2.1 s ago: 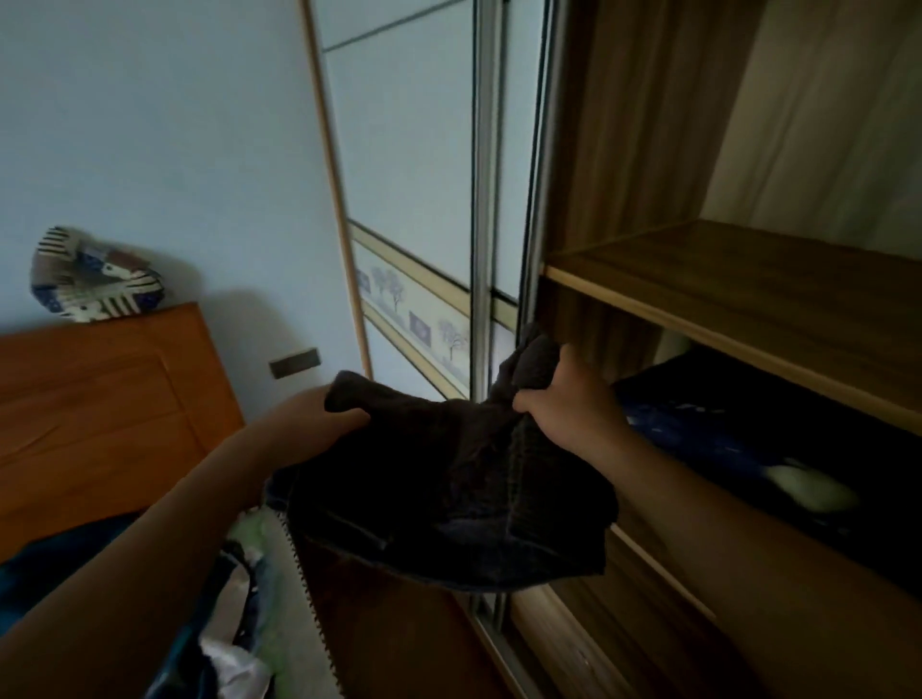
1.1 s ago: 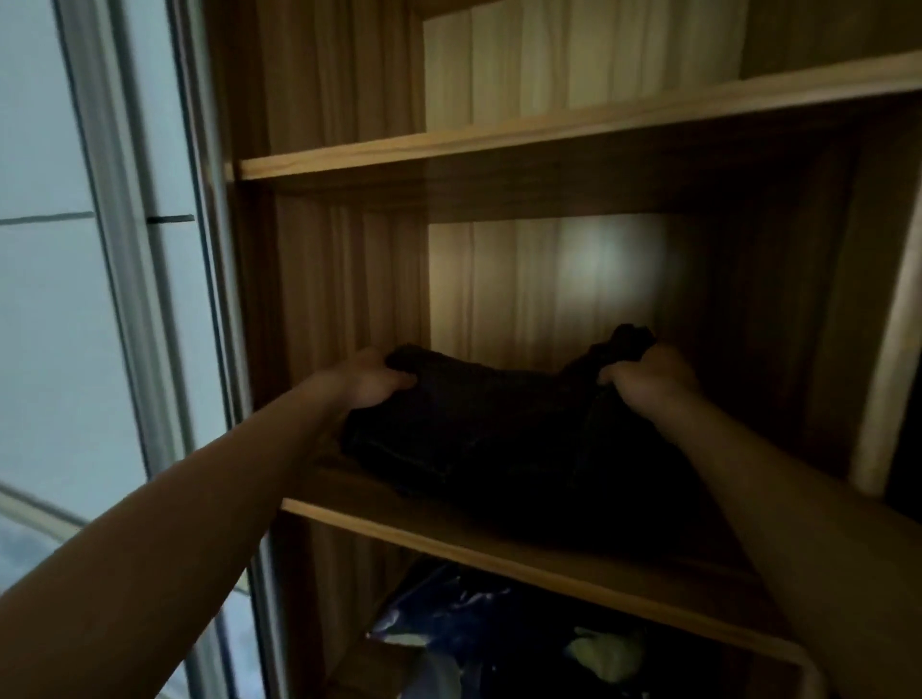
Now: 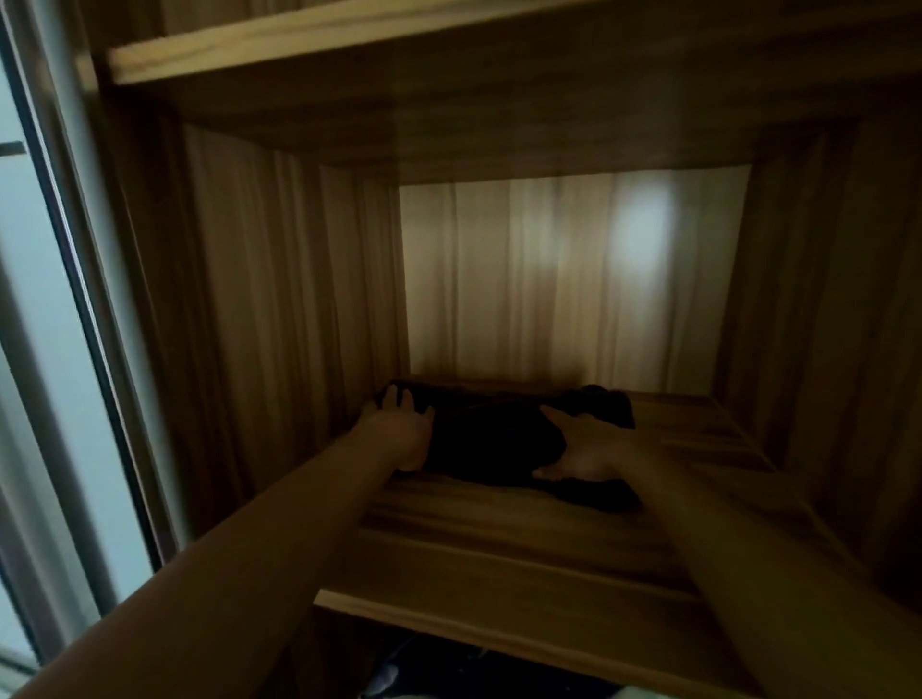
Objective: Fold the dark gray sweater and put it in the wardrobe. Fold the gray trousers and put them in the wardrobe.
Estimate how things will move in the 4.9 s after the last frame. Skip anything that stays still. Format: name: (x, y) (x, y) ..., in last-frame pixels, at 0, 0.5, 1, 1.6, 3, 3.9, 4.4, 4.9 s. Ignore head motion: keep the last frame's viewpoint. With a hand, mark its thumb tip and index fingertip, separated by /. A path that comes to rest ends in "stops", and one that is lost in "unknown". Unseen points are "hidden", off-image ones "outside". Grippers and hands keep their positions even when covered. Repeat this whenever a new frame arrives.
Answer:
dark gray sweater: (497, 440) (482, 391) (483, 382) (498, 414) (498, 414) hidden hidden hidden
left hand: (408, 457)/(428, 401) (415, 418)/(431, 374) (430, 406)/(438, 366) (443, 434)/(428, 404) outside unknown
right hand: (526, 478)/(540, 401) (511, 431)/(524, 379) (511, 414)/(524, 373) (542, 445)/(549, 408) unknown

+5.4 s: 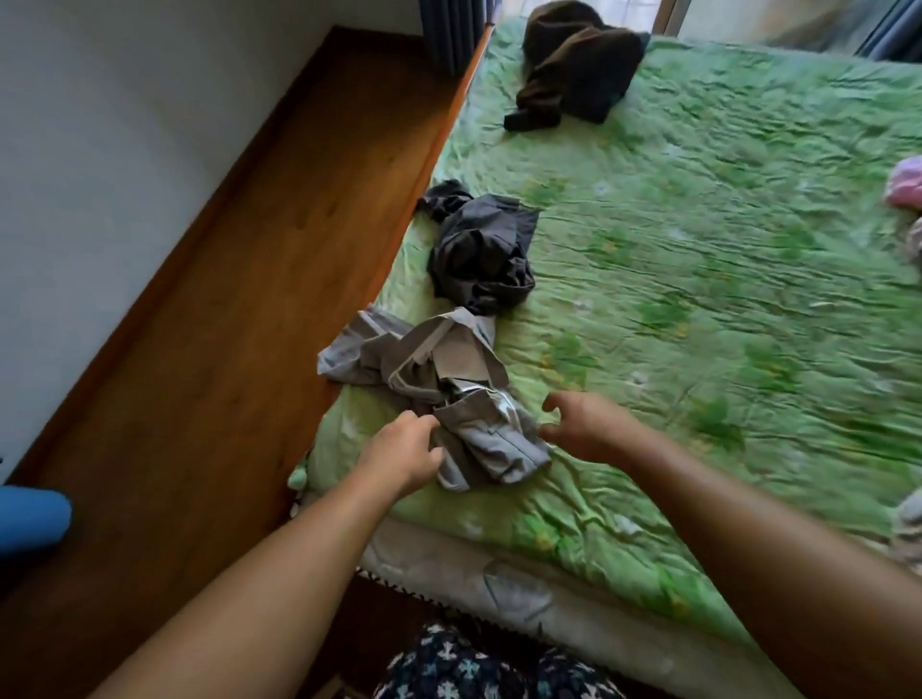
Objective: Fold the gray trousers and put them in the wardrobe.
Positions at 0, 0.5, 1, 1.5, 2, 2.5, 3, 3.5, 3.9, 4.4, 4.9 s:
light gray trousers: (444, 392) (444, 392) (444, 400) (476, 372) (521, 307) (565, 282) (518, 258) (499, 272) (529, 192) (712, 55) (767, 82)
left hand: (442, 448)/(436, 425) (412, 401)/(409, 382) (411, 377)/(419, 369) (405, 313)/(424, 300) (469, 216)/(472, 176) outside outside outside outside outside outside
right hand: (536, 427)/(546, 412) (495, 425)/(507, 407) (483, 390)/(486, 388) (548, 343)/(551, 334) (682, 161)/(656, 152) (857, 58)/(876, 38) (702, 304)/(684, 254) (700, 210)/(691, 211) outside unknown

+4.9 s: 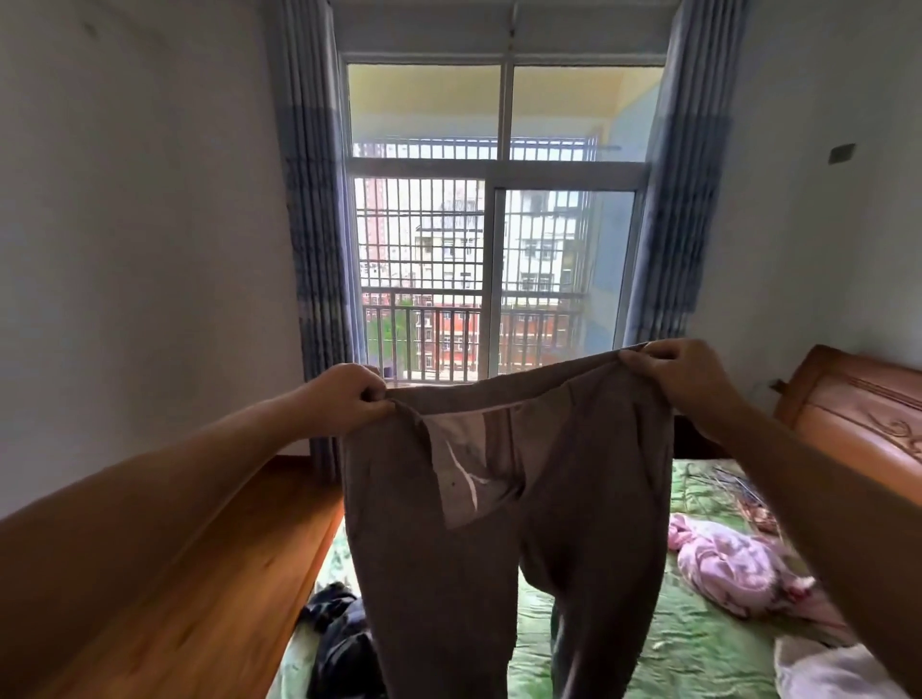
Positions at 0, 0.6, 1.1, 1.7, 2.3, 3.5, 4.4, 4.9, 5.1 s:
light gray trousers: (507, 533) (493, 500) (484, 533) (489, 569) (470, 598) (434, 636) (435, 639) (435, 650) (432, 653)
left hand: (392, 407)/(363, 414) (382, 328)/(361, 323) (388, 399)/(406, 409) (421, 457)/(455, 433) (475, 436)/(480, 425) (422, 494)/(448, 482) (394, 499)/(420, 503) (374, 510)/(406, 513) (371, 531)/(375, 536)
right hand: (619, 355)/(621, 360) (619, 317)/(630, 343) (597, 367)/(588, 366) (560, 430)/(548, 437) (518, 469)/(479, 454) (509, 521)/(518, 529) (513, 543)/(529, 547) (506, 543)/(509, 537) (508, 546)/(516, 545)

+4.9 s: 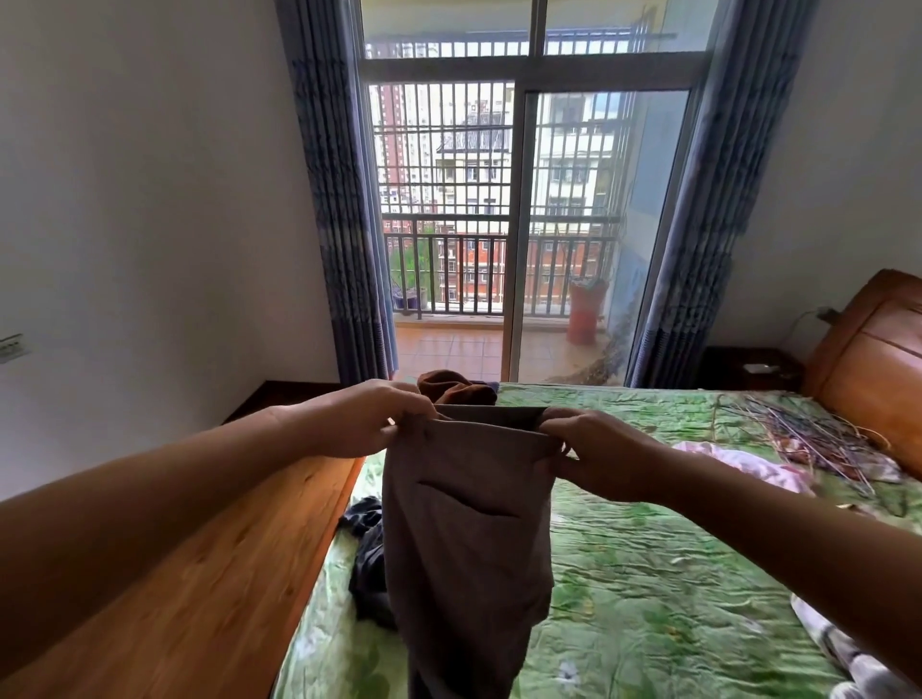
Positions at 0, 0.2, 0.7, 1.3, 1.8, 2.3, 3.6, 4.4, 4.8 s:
light gray trousers: (468, 562) (466, 565) (445, 558) (485, 558) (498, 567) (502, 517) (445, 374) (403, 398) (423, 397)
left hand: (404, 430)/(436, 434) (401, 451)/(405, 455) (416, 422)/(430, 432) (425, 421)/(423, 427) (433, 466)/(422, 450) (421, 347)/(427, 334) (437, 110)/(434, 98) (377, 139)/(381, 127) (373, 135)/(371, 119)
right hand: (540, 465)/(543, 459) (543, 469)/(551, 467) (524, 524)/(548, 511) (554, 453)/(579, 453) (567, 433)/(569, 437) (579, 376)/(576, 313) (587, 361)/(557, 400) (526, 383)/(491, 401) (540, 395)/(511, 379)

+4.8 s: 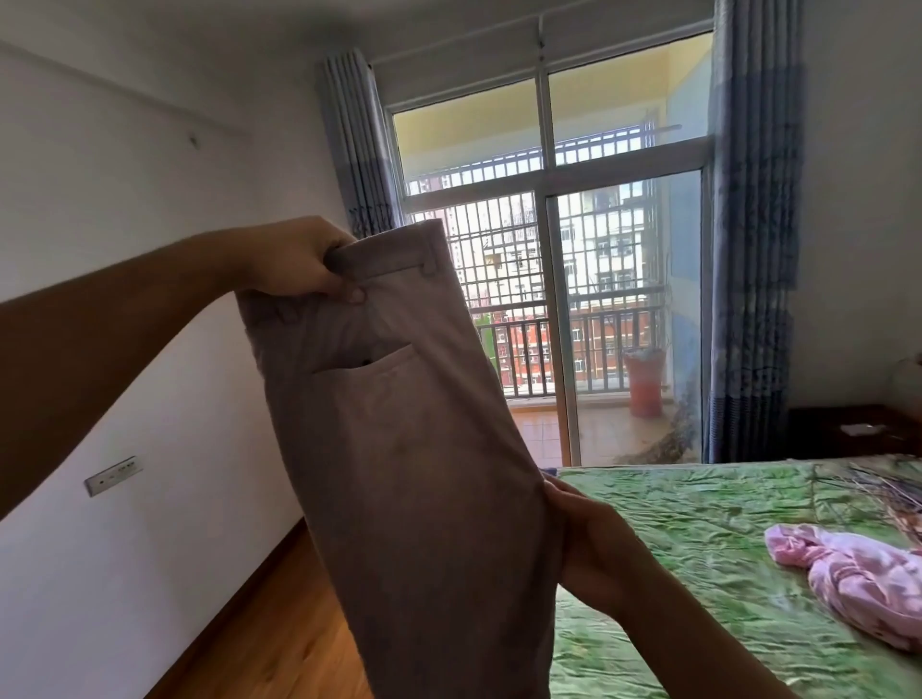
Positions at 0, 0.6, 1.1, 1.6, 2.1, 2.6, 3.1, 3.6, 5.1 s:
light gray trousers: (429, 497) (513, 504) (553, 552) (676, 497) (699, 501) outside outside outside outside
left hand: (369, 299)/(365, 289) (483, 305)/(472, 292) (424, 410)/(435, 356) (514, 289)/(486, 195) (590, 322)/(578, 268) (575, 628)/(586, 609) (573, 569)/(559, 546) outside outside
right hand: (534, 489)/(510, 474) (557, 331)/(566, 288) (581, 337)/(585, 310) (798, 230)/(812, 181) (770, 300)/(780, 267) (721, 655)/(705, 622) (644, 570)/(655, 549) outside outside

